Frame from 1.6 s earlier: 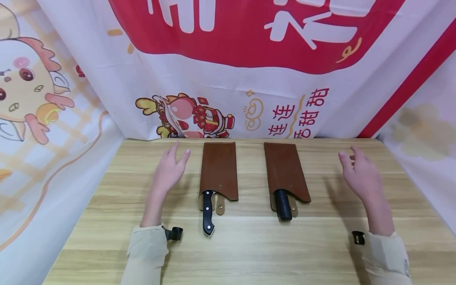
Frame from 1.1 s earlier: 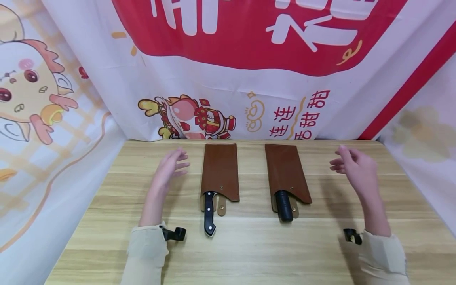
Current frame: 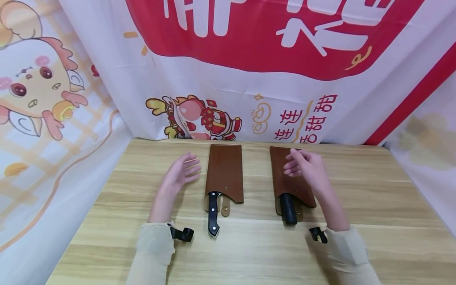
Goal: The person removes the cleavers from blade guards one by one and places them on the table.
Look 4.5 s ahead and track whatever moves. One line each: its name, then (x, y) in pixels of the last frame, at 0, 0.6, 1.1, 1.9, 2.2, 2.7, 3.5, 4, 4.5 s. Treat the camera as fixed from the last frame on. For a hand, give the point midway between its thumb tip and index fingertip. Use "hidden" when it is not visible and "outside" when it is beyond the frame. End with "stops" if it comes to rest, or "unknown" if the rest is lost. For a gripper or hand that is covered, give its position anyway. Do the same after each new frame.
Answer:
right hand: (285, 153) (260, 160) (241, 171) (224, 185) (222, 189) (218, 198) (215, 204) (214, 206) (213, 207)

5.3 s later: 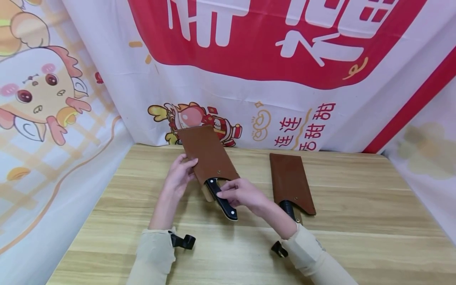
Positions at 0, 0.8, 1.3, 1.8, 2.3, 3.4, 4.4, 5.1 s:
silver cleaver with riveted black handle: (216, 189) (218, 182) (220, 184) (220, 180) (219, 176) (229, 171) (244, 167) (256, 151)
brown leather blade guard: (208, 157) (203, 155) (196, 157) (192, 157) (185, 155) (170, 151) (162, 150) (175, 154)
left hand: (193, 158) (192, 155) (182, 151) (177, 152) (170, 151) (162, 151) (153, 153) (161, 150)
right hand: (214, 195) (219, 187) (224, 187) (226, 184) (231, 185) (254, 185) (270, 181) (268, 169)

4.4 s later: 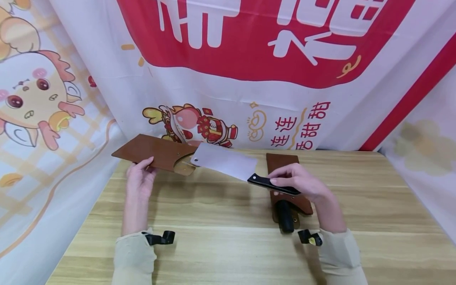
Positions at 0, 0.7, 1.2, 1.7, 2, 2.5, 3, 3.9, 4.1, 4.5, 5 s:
silver cleaver with riveted black handle: (239, 168) (251, 152) (248, 152) (246, 156) (242, 162) (240, 173) (236, 175) (234, 180) (234, 181) (233, 183) (239, 186)
brown leather blade guard: (156, 153) (170, 156) (183, 161) (187, 165) (188, 166) (193, 171) (194, 173) (194, 176) stops
left hand: (148, 155) (155, 153) (168, 154) (174, 156) (174, 157) (181, 160) (184, 164) (180, 167) (178, 168) stops
right hand: (265, 181) (264, 169) (258, 168) (252, 172) (247, 178) (239, 187) (234, 192) (230, 200) (231, 202) (230, 204) (227, 208)

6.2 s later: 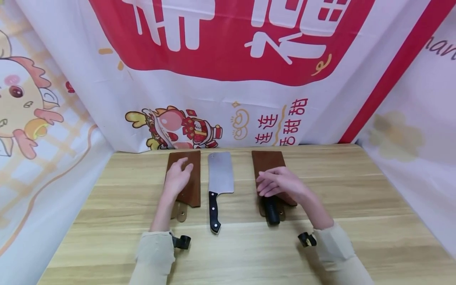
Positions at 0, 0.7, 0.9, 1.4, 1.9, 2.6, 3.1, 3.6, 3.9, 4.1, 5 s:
left hand: (186, 160) (214, 160) (222, 161) (235, 163) (245, 165) (248, 168) (252, 170) (254, 172) (254, 173) stops
right hand: (254, 178) (271, 177) (273, 178) (278, 179) (279, 183) (276, 186) (275, 188) (274, 191) (274, 191) (274, 192) (272, 198)

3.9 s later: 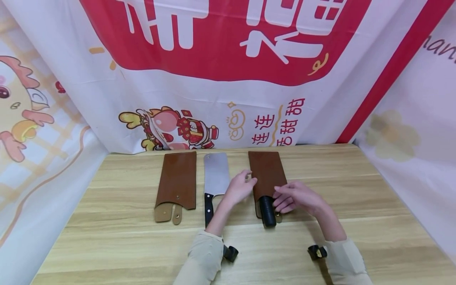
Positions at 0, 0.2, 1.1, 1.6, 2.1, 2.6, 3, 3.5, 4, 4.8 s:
right hand: (270, 193) (271, 193) (269, 200) (268, 204) (266, 205) (265, 208) (266, 210) (265, 210) (264, 210) (265, 205)

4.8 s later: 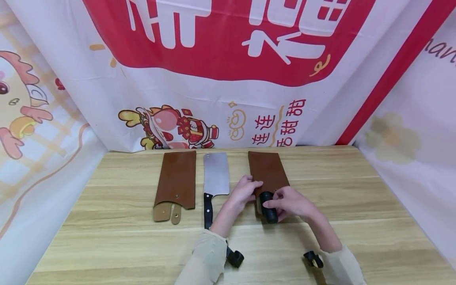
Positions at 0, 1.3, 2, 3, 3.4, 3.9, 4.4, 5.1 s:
black cleaver with round handle: (267, 202) (265, 194) (264, 191) (265, 193) (264, 193) (262, 192) (261, 191) (271, 186)
brown leather blade guard: (269, 176) (263, 164) (262, 163) (260, 165) (259, 164) (257, 161) (250, 157) (246, 156)
left hand: (256, 180) (252, 170) (249, 168) (248, 166) (247, 165) (244, 163) (238, 160) (234, 159)
right hand: (265, 206) (261, 195) (260, 192) (260, 196) (258, 197) (259, 200) (260, 204) (281, 208)

